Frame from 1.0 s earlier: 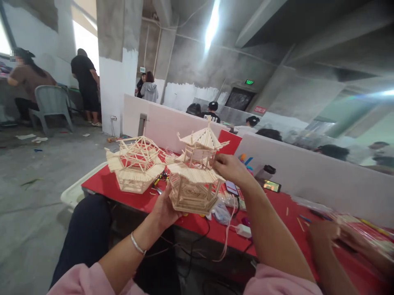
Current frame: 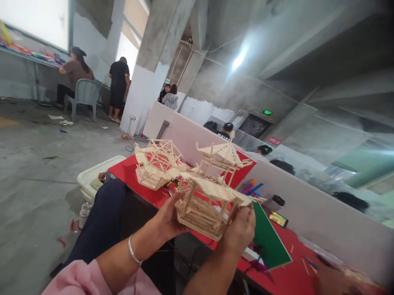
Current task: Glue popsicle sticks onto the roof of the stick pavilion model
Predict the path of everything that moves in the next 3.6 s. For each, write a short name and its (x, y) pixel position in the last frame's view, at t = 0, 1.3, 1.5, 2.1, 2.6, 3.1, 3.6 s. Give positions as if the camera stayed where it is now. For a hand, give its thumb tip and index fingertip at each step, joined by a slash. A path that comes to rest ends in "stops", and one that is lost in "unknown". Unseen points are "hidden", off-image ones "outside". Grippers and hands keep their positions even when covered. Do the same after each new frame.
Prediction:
left hand: (185, 191)/(198, 200) (182, 190)/(196, 199) (182, 190)/(195, 199) (182, 189)/(195, 198) (179, 186)/(195, 197) (181, 189)/(190, 192) (182, 190)/(194, 197)
right hand: (244, 207)/(247, 202) (228, 204)/(240, 199) (228, 203)/(240, 199) (227, 202)/(239, 197) (225, 203)/(233, 196) (224, 203)/(235, 196) (226, 203)/(237, 199)

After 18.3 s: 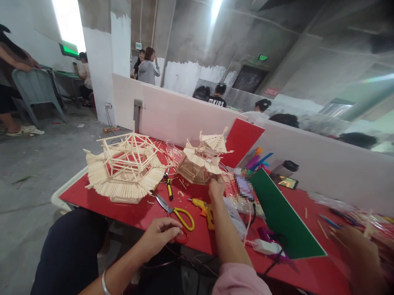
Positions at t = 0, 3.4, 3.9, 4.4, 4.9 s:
left hand: (183, 229)/(183, 229) (175, 226)/(177, 230) (174, 230)/(177, 231) (165, 230)/(169, 229) (121, 198)/(128, 201)

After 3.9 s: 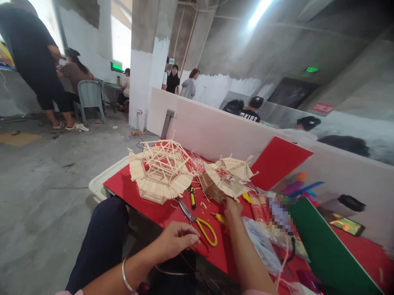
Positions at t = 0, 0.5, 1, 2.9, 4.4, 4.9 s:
scissors with yellow and red handles: (198, 225) (198, 225) (198, 225) (225, 231) (203, 231) (203, 231)
black and yellow pliers: (192, 197) (192, 197) (192, 197) (192, 197) hidden (191, 188)
left hand: (201, 236)/(201, 239) (192, 234)/(195, 235) (163, 193)/(168, 197) (176, 133)/(173, 141) (167, 131)/(166, 135) (165, 134)/(165, 138)

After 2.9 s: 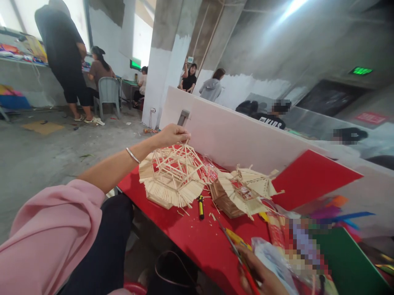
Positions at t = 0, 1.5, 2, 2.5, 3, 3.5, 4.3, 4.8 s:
yellow hot glue gun: (238, 241) (238, 241) (238, 241) (238, 241) (248, 255) (289, 241) (218, 158) (218, 158)
scissors with yellow and red handles: (237, 254) (210, 248) stops
black and yellow pliers: (201, 206) hidden (200, 197) (207, 199) (206, 205) stops
left hand: (191, 137)/(186, 145) (181, 133)/(180, 138) (179, 137)/(178, 141) (185, 139)/(185, 142) (182, 133)/(184, 133) (190, 136)/(190, 138) (190, 136)/(189, 140) (191, 136)/(188, 140)

